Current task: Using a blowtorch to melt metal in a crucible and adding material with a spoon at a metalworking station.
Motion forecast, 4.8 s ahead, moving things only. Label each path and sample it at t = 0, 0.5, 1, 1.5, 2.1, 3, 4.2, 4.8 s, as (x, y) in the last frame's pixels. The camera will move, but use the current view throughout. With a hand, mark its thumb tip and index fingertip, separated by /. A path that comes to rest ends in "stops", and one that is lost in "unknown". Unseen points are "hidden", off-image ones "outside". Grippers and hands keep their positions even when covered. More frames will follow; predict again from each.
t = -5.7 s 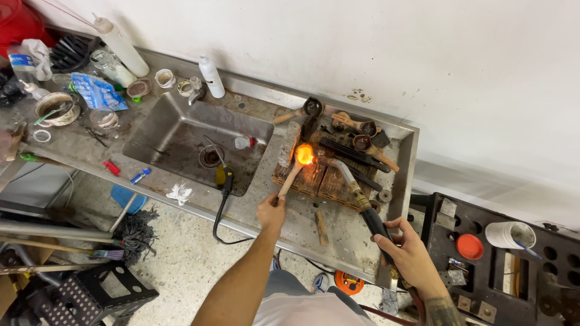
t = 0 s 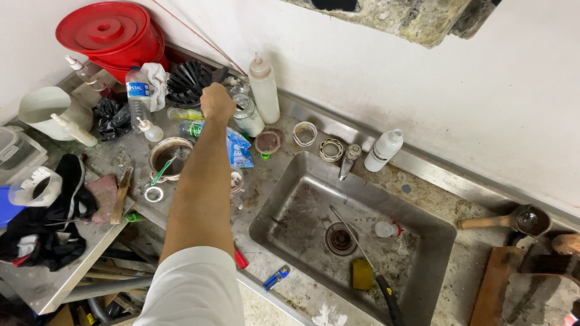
metal spoon with dark handle: (236, 106) (215, 113) (299, 188) outside outside outside (253, 155) (244, 102)
left hand: (227, 102)/(228, 102) (199, 99)/(204, 97) unknown

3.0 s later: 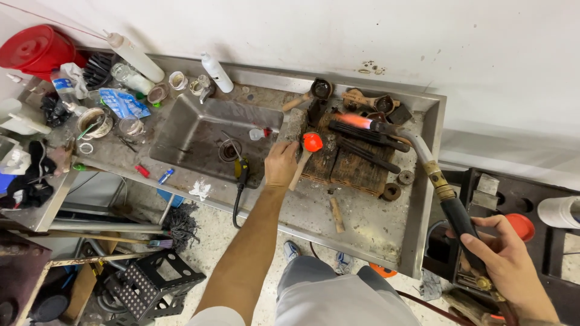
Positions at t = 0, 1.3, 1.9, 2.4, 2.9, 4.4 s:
gas blowtorch with black handle: (442, 187) hidden hidden (408, 208) (387, 196) (386, 193)
metal spoon with dark handle: (296, 142) (103, 95) (112, 68) (102, 61) hidden hidden
left hand: (289, 149)/(296, 144) (108, 104)/(105, 104) (116, 80)/(117, 79) (185, 162)/(188, 158) (264, 276)/(269, 272) (265, 304)/(268, 298)

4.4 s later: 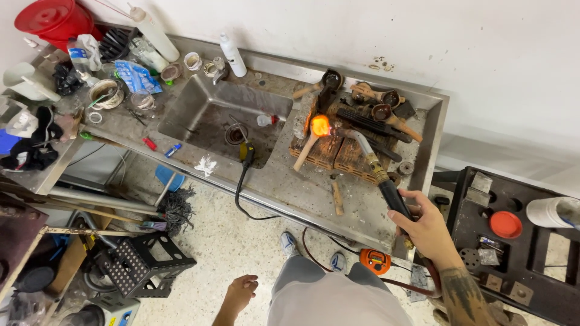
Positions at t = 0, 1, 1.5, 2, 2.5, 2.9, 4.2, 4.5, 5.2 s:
left hand: (254, 282)/(257, 278) (259, 279)/(263, 275) (260, 280)/(263, 277) (260, 278)/(263, 274) stops

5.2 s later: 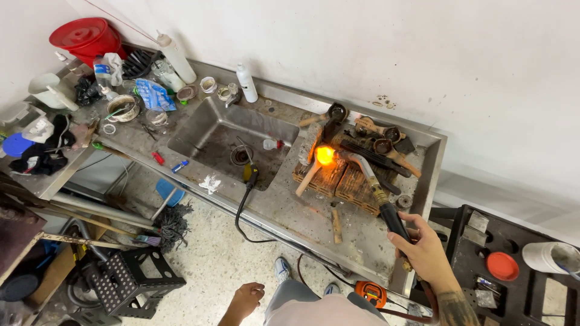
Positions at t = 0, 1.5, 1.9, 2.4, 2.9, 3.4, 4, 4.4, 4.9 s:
left hand: (262, 290)/(264, 287) (263, 291)/(267, 290) (273, 260)/(276, 256) (265, 281)/(270, 279) (268, 285)/(263, 290) (266, 285)/(267, 287) (266, 288)/(268, 291) stops

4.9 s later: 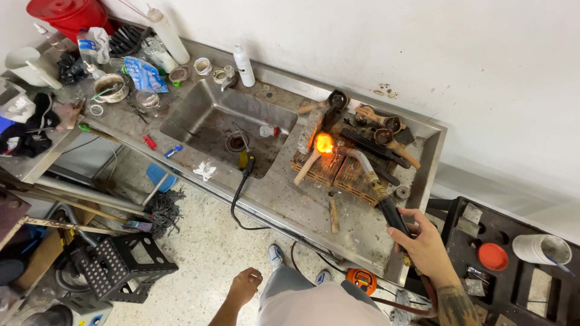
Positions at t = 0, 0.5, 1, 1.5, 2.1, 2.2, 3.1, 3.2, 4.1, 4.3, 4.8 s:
gas blowtorch with black handle: (381, 194) (378, 191) (375, 193) (376, 196) (381, 196) (383, 195) (388, 192) (388, 191) (373, 194) (369, 196) (369, 203)
left hand: (259, 277)/(261, 279) (266, 258)/(258, 269) (296, 186)/(291, 181) (299, 181)/(301, 179) (298, 181)/(301, 179) (297, 182)/(299, 181) (296, 176)/(297, 175) (296, 177)/(299, 178) (301, 182)/(307, 186) (298, 185)/(303, 188) (356, 225)/(366, 224)
right hand: (390, 230)/(394, 214) (389, 228)/(392, 213) (384, 231)/(389, 216) (381, 235)/(387, 219) (389, 234)/(393, 218) (391, 233)/(396, 216) (399, 231)/(402, 214) (398, 230)/(401, 213) (376, 233)/(384, 218) (370, 235)/(379, 220) (368, 242)/(378, 224)

